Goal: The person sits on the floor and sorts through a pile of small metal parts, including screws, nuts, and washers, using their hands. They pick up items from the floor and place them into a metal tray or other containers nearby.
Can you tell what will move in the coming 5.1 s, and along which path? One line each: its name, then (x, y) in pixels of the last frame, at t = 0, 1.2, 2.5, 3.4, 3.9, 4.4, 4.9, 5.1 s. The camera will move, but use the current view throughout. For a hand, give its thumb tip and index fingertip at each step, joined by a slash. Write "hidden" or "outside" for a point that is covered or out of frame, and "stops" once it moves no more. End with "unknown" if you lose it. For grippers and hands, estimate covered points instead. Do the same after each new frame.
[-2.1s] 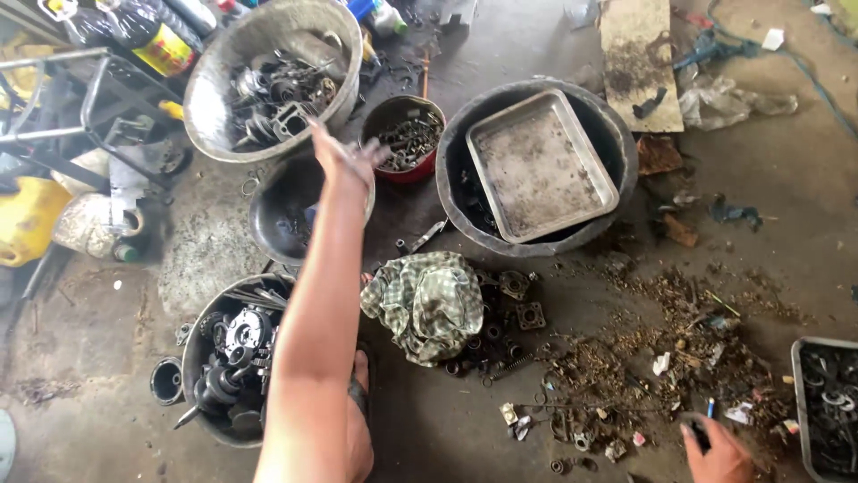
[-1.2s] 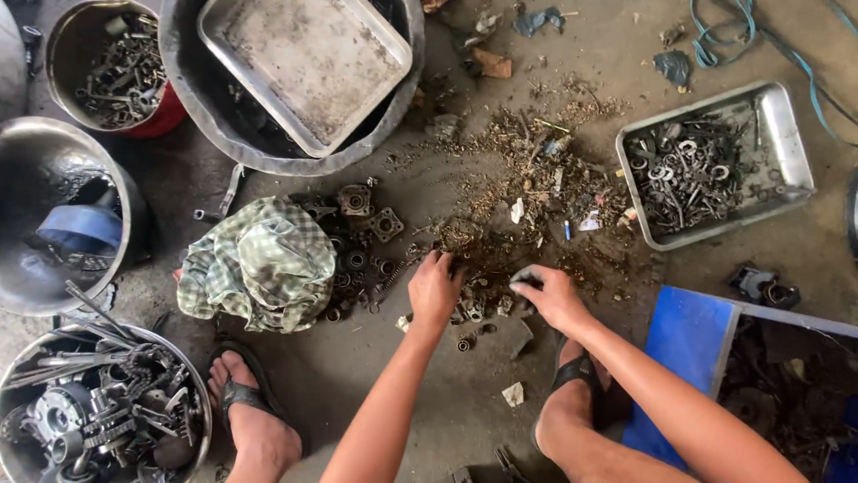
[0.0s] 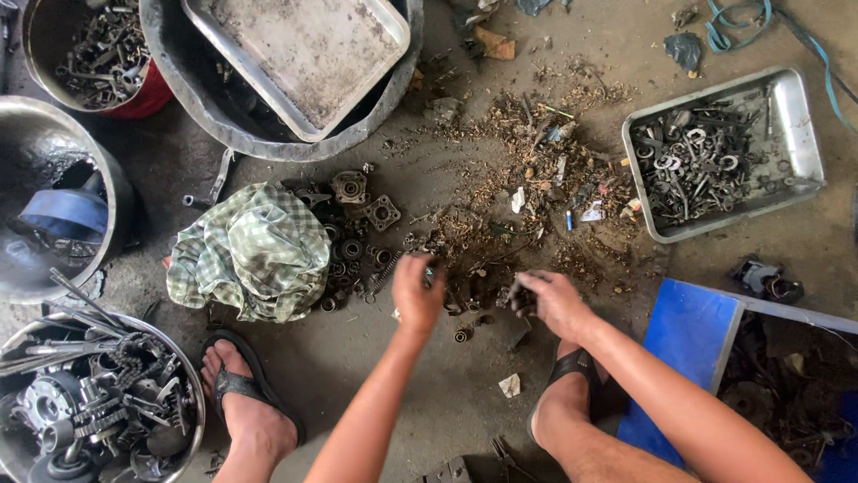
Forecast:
handful of small dark metal parts: (520, 298) (571, 256) hidden hidden hidden hidden hidden hidden
handful of small dark metal parts: hidden hidden hidden hidden hidden (488, 286) (631, 216) hidden
left hand: (444, 265)/(437, 257) (469, 295)/(468, 272) (443, 194)/(444, 171) (447, 251)/(450, 242) (468, 282)/(460, 265) (482, 287)/(480, 275) (452, 298)/(456, 282) (471, 312)/(474, 289)
right hand: (518, 274)/(514, 280) (580, 229)/(582, 243) (524, 214)/(519, 203) (505, 275)/(492, 268) (523, 269)/(523, 252) (501, 291)/(495, 275) (648, 179)/(632, 188) (552, 233)/(553, 237)

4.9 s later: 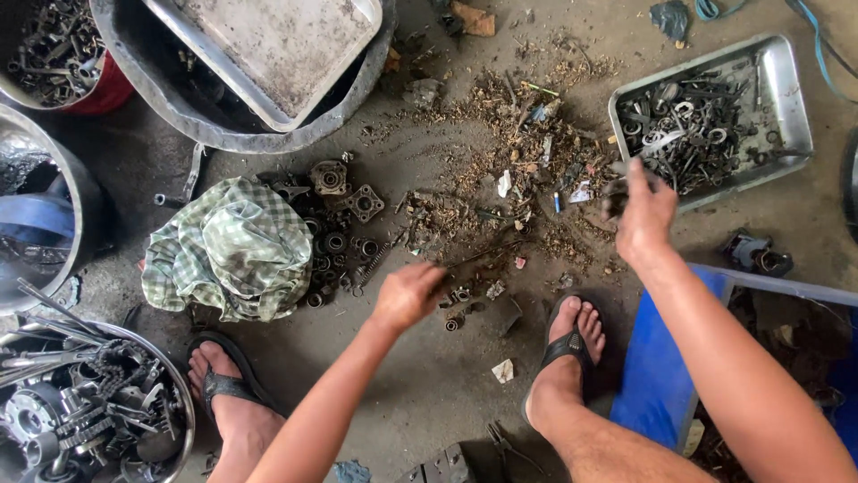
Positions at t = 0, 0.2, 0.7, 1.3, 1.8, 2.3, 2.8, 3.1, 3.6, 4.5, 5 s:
handful of screws and washers: hidden (463, 294) (460, 274) (471, 266) (542, 238) hidden hidden hidden hidden hidden hidden
handful of nuts and metal fittings: hidden hidden hidden hidden hidden (457, 301) (459, 309) (499, 282) (495, 277) (588, 224) hidden
left hand: (439, 289)/(443, 272) (460, 302)/(462, 279) (456, 280)/(449, 263) (463, 271)/(462, 245) (457, 273)/(465, 258) (439, 277)/(438, 267) (445, 325)/(444, 306) (442, 299)/(440, 282) (460, 273)/(460, 275) (438, 301)/(441, 293) (454, 313)/(460, 309)
right hand: (633, 160)/(617, 170) (537, 219)/(538, 224) (482, 283)/(476, 262) (484, 270)/(478, 259) (535, 228)/(536, 219) (521, 270)/(517, 269) (482, 316)/(479, 306) (490, 295)/(496, 281) (492, 289)/(493, 267) (605, 186)/(596, 199) (483, 323)/(482, 303)

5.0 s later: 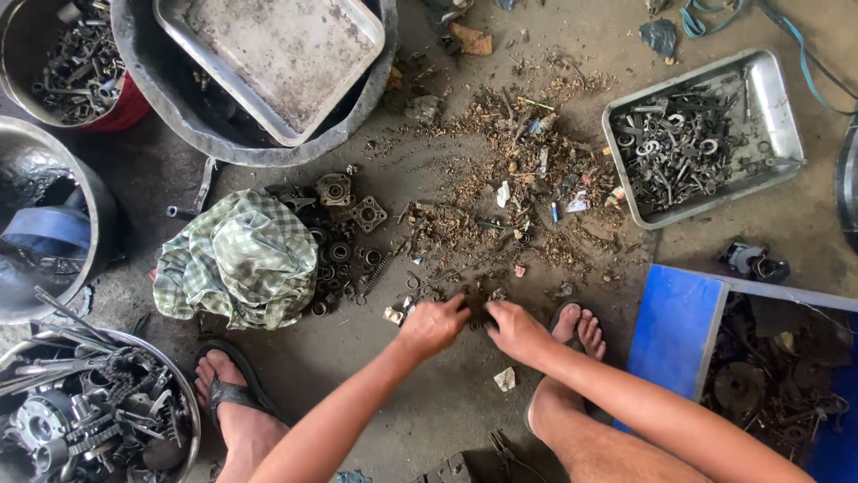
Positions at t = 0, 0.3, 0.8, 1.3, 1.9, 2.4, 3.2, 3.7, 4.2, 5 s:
left hand: (456, 319)/(462, 315) (469, 344)/(473, 329) (413, 297)/(409, 282) (417, 291)/(411, 278) (419, 296)/(421, 286) (484, 303)/(479, 293) (477, 287)/(469, 257) (523, 320)/(525, 296) (529, 333)/(532, 320) (513, 305)/(501, 291)
right hand: (485, 329)/(484, 309) (494, 349)/(484, 318) (498, 307)/(503, 297) (548, 238)/(554, 232) (576, 177)/(579, 168) (605, 126)/(608, 116) (535, 218)/(532, 215) (521, 262)/(532, 292) (658, 169)/(682, 155) (521, 282)/(524, 274)

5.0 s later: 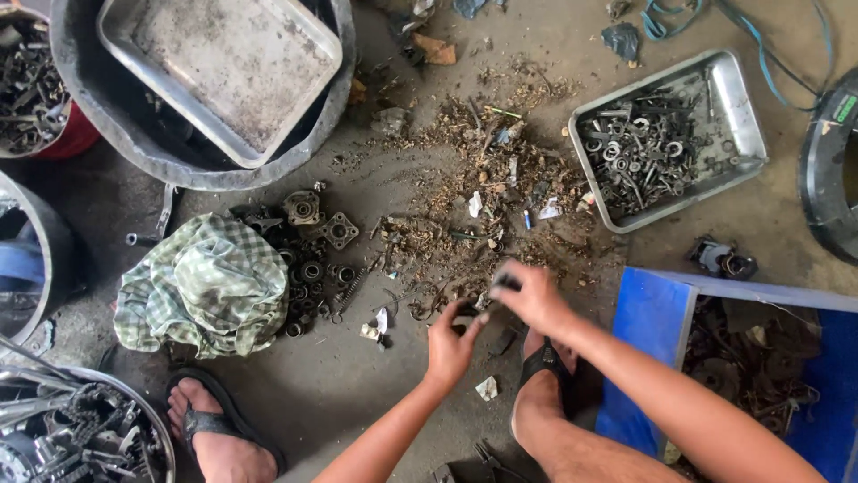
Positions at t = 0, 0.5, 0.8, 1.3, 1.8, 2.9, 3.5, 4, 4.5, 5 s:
left hand: (486, 319)/(474, 305) (366, 288)/(371, 288) (339, 285)/(334, 265) (384, 344)/(365, 318) (440, 317)/(422, 300) (415, 268)/(410, 248) (399, 279)/(397, 272) (471, 347)/(471, 331) (478, 371)/(480, 357) (475, 361)/(476, 348)
right hand: (493, 294)/(496, 286) (492, 295)/(486, 280) (485, 299)/(481, 281) (540, 226)/(544, 228) (492, 316)/(491, 299) (521, 265)/(518, 258) (527, 221)/(521, 220) (479, 281)/(476, 280) (465, 274)/(461, 272) (516, 263)/(519, 253)

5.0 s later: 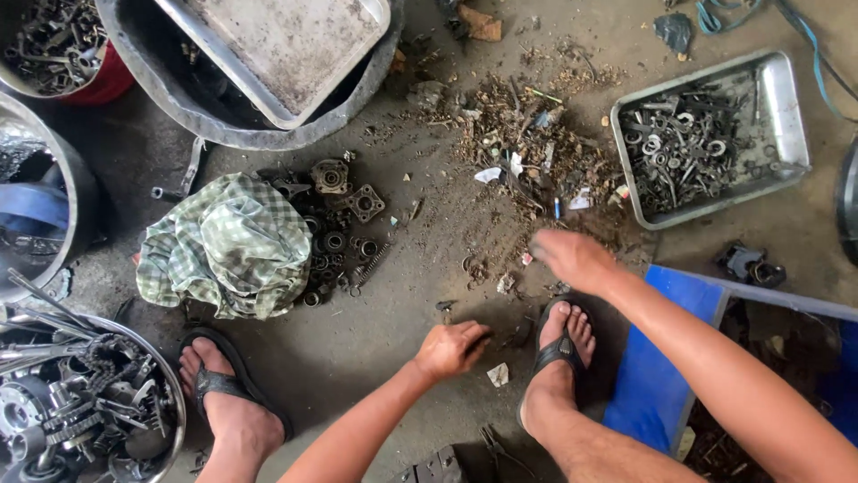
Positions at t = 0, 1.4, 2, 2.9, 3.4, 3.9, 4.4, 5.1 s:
long thin metal rod: hidden hidden (584, 189) (580, 139) (574, 95) (565, 38) (523, 140) (567, 148)
pile of brown grit and scraps: (534, 150) (534, 150) (534, 150) (534, 150) (512, 121) (493, 83) stops
left hand: (485, 345)/(487, 332) (435, 270)/(432, 255) (440, 275)/(437, 265) (491, 336)/(494, 321) (470, 319)/(473, 303) (482, 328)/(486, 312) (475, 321)/(479, 305) (474, 316)/(475, 301)
right hand: (535, 251)/(539, 241) (516, 256)/(511, 243) (577, 236)/(580, 251) (572, 188)/(579, 166) (564, 138)/(556, 142) (535, 82)/(531, 58) (499, 139)/(492, 127) (576, 166)/(578, 152)

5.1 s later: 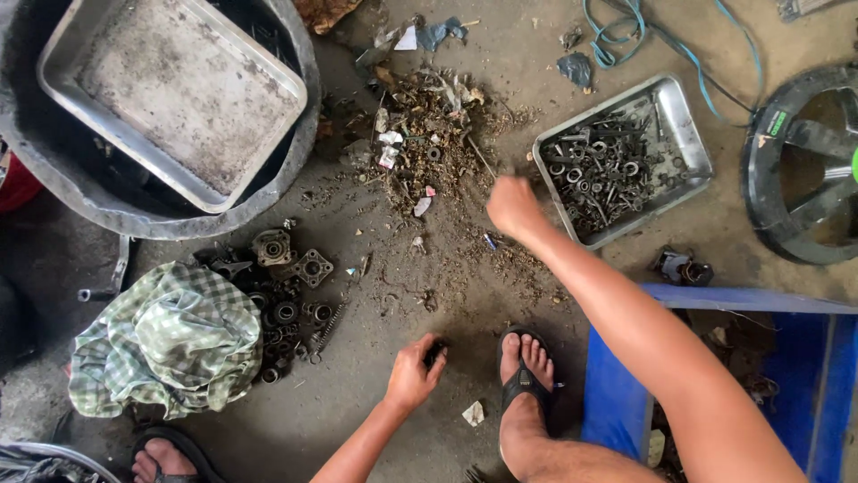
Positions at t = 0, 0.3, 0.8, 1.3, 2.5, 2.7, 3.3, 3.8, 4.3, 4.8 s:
long thin metal rod: (499, 181) (494, 81) hidden hidden hidden hidden (354, 83) (419, 172) (457, 196) hidden
round metal bearing: hidden hidden hidden hidden hidden hidden (306, 93) (306, 93) (335, 117) (332, 114)
pile of brown grit and scraps: (422, 134) (428, 131) (425, 122) (435, 115) (426, 91) stops
left hand: (442, 356)/(440, 340) (441, 356)/(444, 340) (437, 350)/(440, 334) (440, 352)/(444, 333) (347, 245)/(355, 270) (260, 194)/(279, 216) outside/(28, 201) (333, 160)/(319, 140) (348, 122)/(325, 113) (346, 124)/(317, 108)
right hand: (510, 197)/(510, 183) (485, 121)/(479, 102) (438, 158)/(430, 142) (414, 171)/(394, 157) (351, 111)/(363, 94) (352, 102)/(361, 95) (359, 116)/(365, 104) (406, 190)/(413, 191) (439, 190)/(435, 191) (555, 157)/(562, 149)

